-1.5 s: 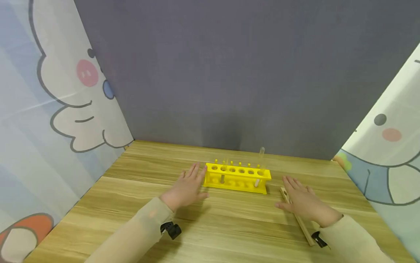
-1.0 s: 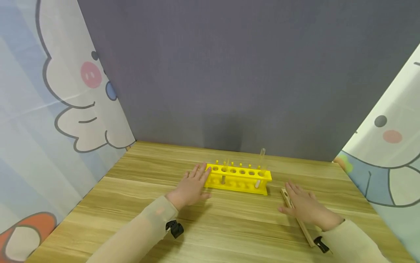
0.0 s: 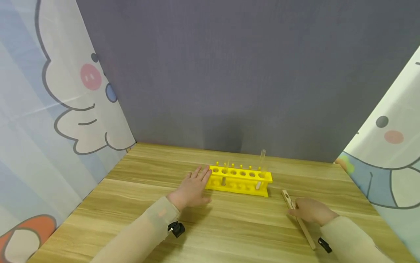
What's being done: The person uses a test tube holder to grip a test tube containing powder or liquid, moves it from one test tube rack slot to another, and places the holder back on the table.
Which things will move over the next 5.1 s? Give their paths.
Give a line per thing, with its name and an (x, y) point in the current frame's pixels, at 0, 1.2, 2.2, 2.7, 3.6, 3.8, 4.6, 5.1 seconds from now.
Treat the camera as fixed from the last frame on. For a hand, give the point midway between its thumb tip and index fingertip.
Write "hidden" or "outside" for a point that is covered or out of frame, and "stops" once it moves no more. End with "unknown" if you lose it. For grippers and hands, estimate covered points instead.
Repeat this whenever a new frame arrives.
wooden test tube holder: hidden (301, 215) (292, 199) (291, 193) (295, 187) (295, 186) (297, 178) (297, 175)

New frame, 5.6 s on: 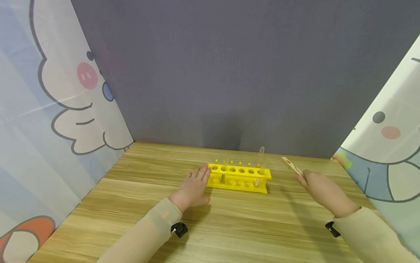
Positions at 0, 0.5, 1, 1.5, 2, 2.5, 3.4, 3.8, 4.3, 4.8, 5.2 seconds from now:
wooden test tube holder: (295, 168) (291, 166) (287, 165) (283, 164) (279, 163) (274, 162) (267, 162) (263, 161) (259, 161) (257, 161) (254, 161)
right hand: (303, 185) (300, 183) (296, 182) (292, 180) (287, 179) (282, 178) (275, 178) (271, 178) (267, 177) (264, 177) (261, 176)

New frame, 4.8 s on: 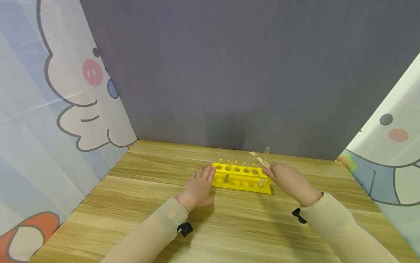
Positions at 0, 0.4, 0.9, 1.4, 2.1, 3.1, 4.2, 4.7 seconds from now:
wooden test tube holder: (262, 161) (260, 162) (256, 161) (254, 160) (248, 158) (239, 158) (239, 163) (238, 165)
right hand: (270, 178) (267, 177) (262, 176) (260, 175) (256, 174) (248, 172) (247, 176) (246, 178)

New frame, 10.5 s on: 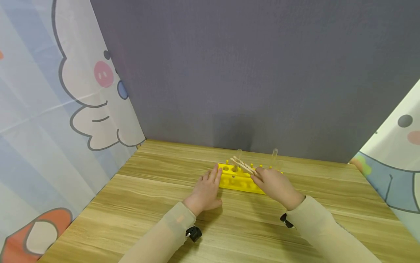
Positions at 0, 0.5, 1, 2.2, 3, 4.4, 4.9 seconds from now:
wooden test tube holder: (246, 167) (247, 167) (247, 165) (250, 162) (250, 160) (248, 158) (245, 158)
glass test tube with dark powder: (236, 164) (237, 162) (237, 161) (238, 157) (239, 155) (237, 153) (234, 153)

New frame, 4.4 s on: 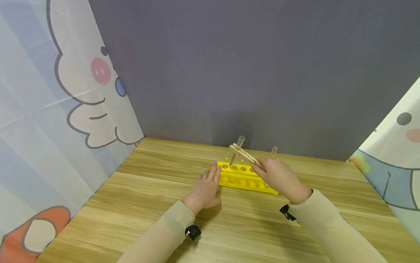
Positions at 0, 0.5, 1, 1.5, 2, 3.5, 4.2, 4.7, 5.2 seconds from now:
wooden test tube holder: (247, 156) (245, 156) (243, 157) (241, 159) (240, 160) (237, 165) (235, 169) stops
glass test tube with dark powder: (236, 151) (234, 151) (232, 152) (230, 154) (229, 155) (227, 163) (226, 167) stops
right hand: (256, 172) (254, 172) (252, 173) (250, 175) (248, 175) (246, 179) (243, 183) stops

